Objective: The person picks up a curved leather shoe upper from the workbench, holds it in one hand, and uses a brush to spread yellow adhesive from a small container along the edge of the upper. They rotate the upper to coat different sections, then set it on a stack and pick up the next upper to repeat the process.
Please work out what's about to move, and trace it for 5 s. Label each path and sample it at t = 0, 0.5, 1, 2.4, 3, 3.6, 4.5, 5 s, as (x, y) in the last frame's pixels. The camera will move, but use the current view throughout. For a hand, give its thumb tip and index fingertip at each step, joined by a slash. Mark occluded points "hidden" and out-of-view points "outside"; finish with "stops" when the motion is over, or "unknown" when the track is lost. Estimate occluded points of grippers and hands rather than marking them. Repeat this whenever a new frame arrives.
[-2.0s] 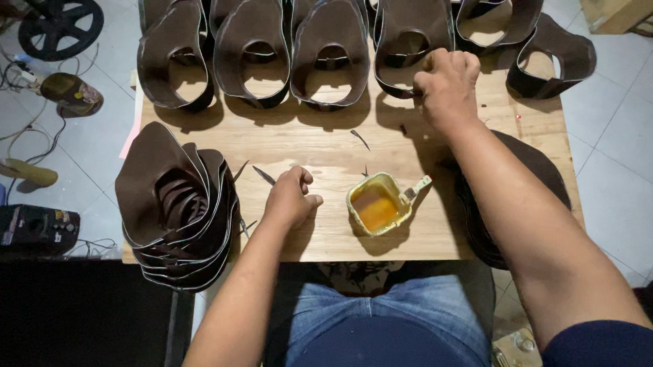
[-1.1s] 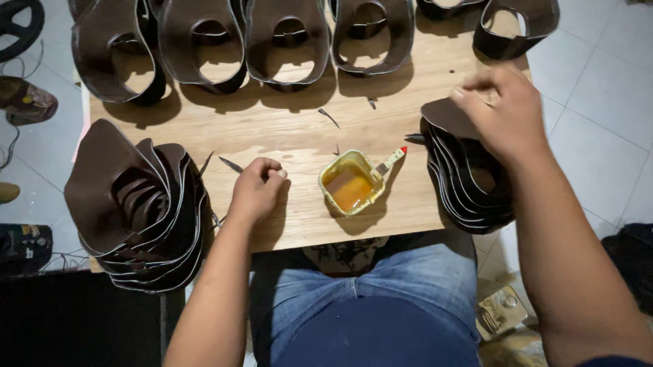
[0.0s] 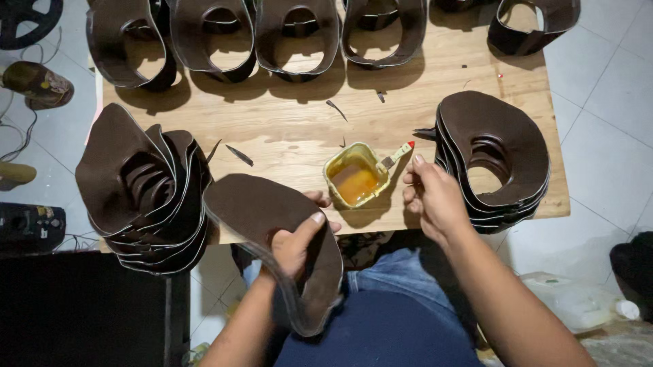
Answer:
brown-lined black leather shoe upper: (281, 240) (285, 240) (257, 150) (243, 142) stops
glue brush with red-tipped handle: (395, 157) (410, 151) (413, 167) (394, 192) (402, 182) (396, 185) (406, 183) (478, 153)
small square container of yellow glue: (356, 175) (356, 175) (356, 175) (374, 188) (373, 189) (378, 190) (383, 189) (358, 179)
left hand: (318, 217)/(320, 197) (325, 216)/(328, 197) (242, 170)/(223, 155) (357, 217)/(363, 163) (359, 214)/(362, 158) (360, 216)/(371, 164) (362, 220)/(369, 162) (359, 225)/(306, 163)
right hand: (415, 149)/(406, 163) (406, 128)/(398, 138) (413, 150)/(405, 158) (385, 203)/(388, 189) (396, 198)/(393, 196) (390, 198)/(387, 195) (401, 189)/(399, 187) (482, 146)/(466, 147)

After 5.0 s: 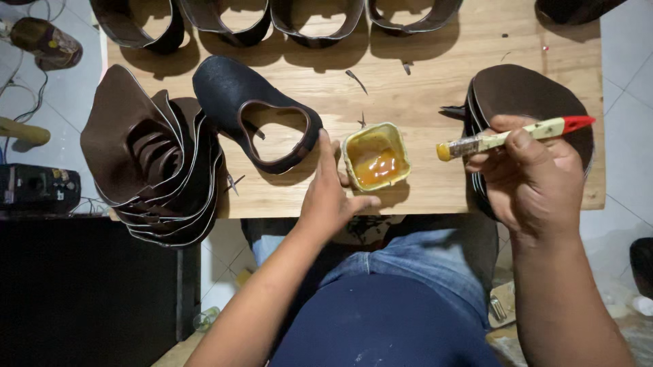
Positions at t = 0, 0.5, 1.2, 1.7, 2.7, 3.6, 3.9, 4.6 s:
brown-lined black leather shoe upper: (255, 112) (278, 107) (298, 216) (284, 147) (305, 146) (355, 202) (375, 201) (327, 201)
glue brush with red-tipped handle: (515, 137) (485, 153) (413, 142) (424, 147) (417, 161) (431, 161) (424, 160) (400, 182)
small square container of yellow glue: (375, 158) (378, 153) (378, 153) (384, 174) stops
left hand: (372, 206)/(320, 138) (291, 149)/(291, 142) (348, 198)/(346, 187) (333, 165)/(335, 158) (345, 170)/(359, 172) (339, 165)/(349, 168) (339, 169)/(351, 167) (329, 153)/(334, 152)
right hand: (519, 129)/(499, 129) (485, 153)/(471, 144) (379, 186)/(409, 124) (410, 156)/(412, 134) (395, 171)/(395, 157) (399, 172)/(400, 159) (396, 170)/(392, 149) (381, 196)/(383, 180)

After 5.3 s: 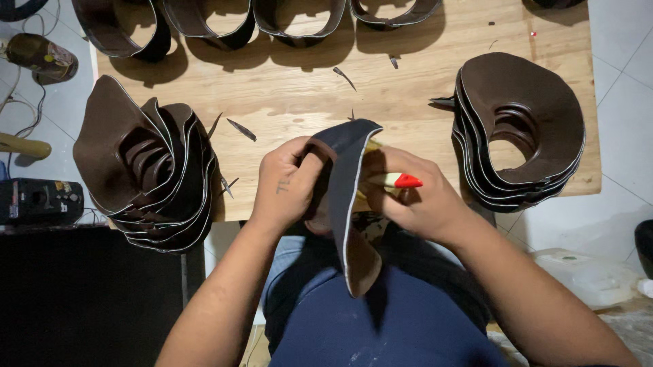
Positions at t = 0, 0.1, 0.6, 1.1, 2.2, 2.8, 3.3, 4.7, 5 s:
brown-lined black leather shoe upper: (346, 196) (345, 192) (306, 204) (345, 210) (314, 217) (308, 213) (296, 217) (311, 226) (320, 222)
glue brush with red-tipped handle: (386, 179) (384, 183) (406, 171) (398, 184) (394, 190) (398, 181) (407, 190) (395, 194) (403, 169)
left hand: (322, 153)/(331, 160) (322, 150)/(330, 159) (319, 143)/(330, 135) (320, 154)/(327, 138) (307, 149)/(307, 132) (334, 159)/(344, 161) (313, 159)/(328, 173) (328, 186)/(331, 170) (324, 172)/(334, 169)
right hand: (374, 195)/(364, 173) (373, 197)/(363, 180) (382, 177)/(386, 164) (375, 192)/(370, 173) (374, 203)/(375, 193) (377, 190)/(374, 180) (383, 196)/(385, 181) (374, 202)/(376, 193) (379, 180)/(379, 166)

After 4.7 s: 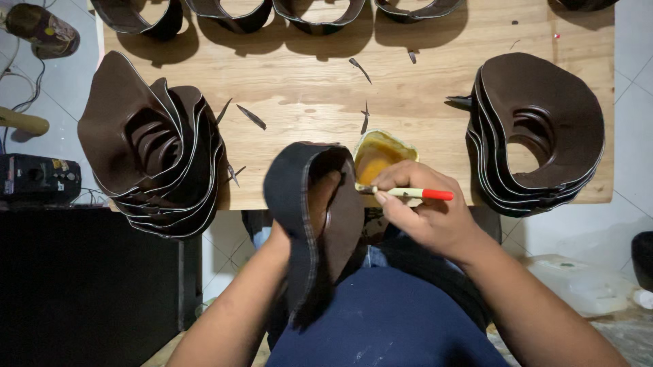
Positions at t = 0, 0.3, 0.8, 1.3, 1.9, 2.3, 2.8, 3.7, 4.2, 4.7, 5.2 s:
brown-lined black leather shoe upper: (316, 219) (325, 216) (326, 212) (318, 221) (322, 195) (310, 198) (306, 205) (337, 201) (341, 206) (327, 205) (337, 205)
glue brush with red-tipped handle: (405, 192) (415, 167) (405, 161) (430, 148) (393, 137) (415, 139) (439, 149) (427, 148) (424, 152) (443, 160) (433, 169)
left hand: (336, 180)/(339, 164) (332, 166)/(342, 163) (332, 170)/(334, 159) (336, 209)/(342, 185) (338, 175)/(342, 157) (321, 176)/(328, 144) (313, 169)/(320, 158) (357, 169)/(362, 156) (358, 171)/(357, 163) (346, 186)/(354, 172) (356, 187)/(364, 186)
right hand: (383, 199)/(386, 190) (391, 177)/(391, 163) (382, 169)/(381, 158) (417, 144)/(418, 136) (377, 142)/(382, 131) (401, 149)/(402, 136) (425, 153)/(424, 139) (406, 156)/(406, 147) (403, 163)/(403, 159) (420, 166)/(420, 159) (411, 175)/(410, 166)

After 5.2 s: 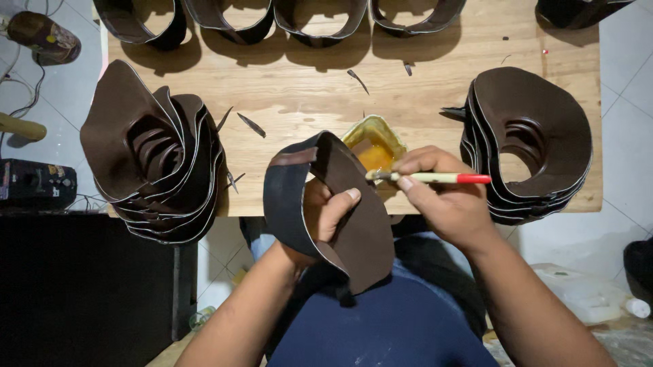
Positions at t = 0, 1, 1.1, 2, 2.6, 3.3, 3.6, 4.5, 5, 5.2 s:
brown-lined black leather shoe upper: (335, 212) (329, 221) (329, 219) (296, 214) (315, 210) (314, 208) (302, 226) (299, 236) (295, 243) (297, 245)
glue brush with red-tipped handle: (428, 177) (426, 187) (435, 188) (383, 146) (433, 167) (427, 169) (442, 168) (444, 173) (442, 169) (445, 168)
left hand: (353, 195)/(361, 194) (353, 210)/(367, 196) (354, 208)/(368, 194) (322, 202)/(325, 214) (342, 202)/(356, 189) (344, 198)/(359, 196) (347, 205)/(355, 219) (343, 206)/(358, 224) (344, 208)/(361, 216) (346, 208)/(364, 220)
right hand: (408, 183)/(406, 175) (407, 196)/(407, 185) (408, 191)/(409, 185) (372, 159)/(375, 148) (412, 176)/(413, 165) (402, 182)/(405, 171) (416, 175)/(421, 166) (416, 180)/(423, 172) (420, 172)/(423, 165) (422, 177)/(426, 167)

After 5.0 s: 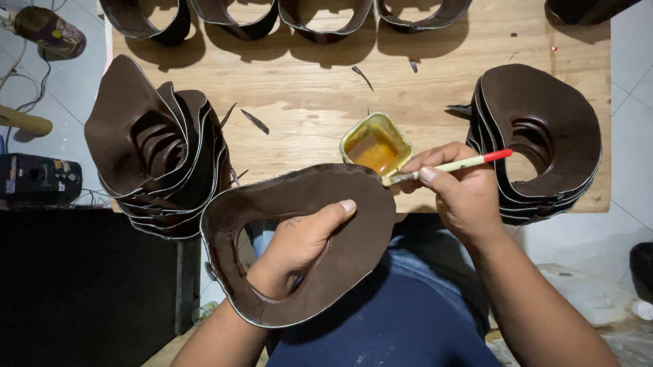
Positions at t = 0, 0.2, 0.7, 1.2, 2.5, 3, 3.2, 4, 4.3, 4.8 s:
glue brush with red-tipped handle: (447, 167) (450, 166) (438, 169) (445, 166) (395, 142) (431, 147) (444, 157) (442, 153) (441, 164) (432, 169)
left hand: (347, 206)/(364, 214) (349, 206)/(367, 218) (353, 222)/(363, 241) (335, 191)/(354, 191) (319, 185)/(326, 169) (322, 194)/(337, 186) (334, 198)/(350, 190) (346, 200)/(365, 192) (339, 195)/(356, 185) (337, 195)/(354, 188)
right hand: (424, 171)/(428, 164) (426, 175)/(431, 166) (410, 178)/(417, 170) (425, 167)/(421, 155) (382, 154)/(385, 139) (413, 157)/(411, 151) (418, 165)/(416, 156) (413, 160)/(413, 153) (412, 171)/(411, 168) (409, 176)/(407, 169)

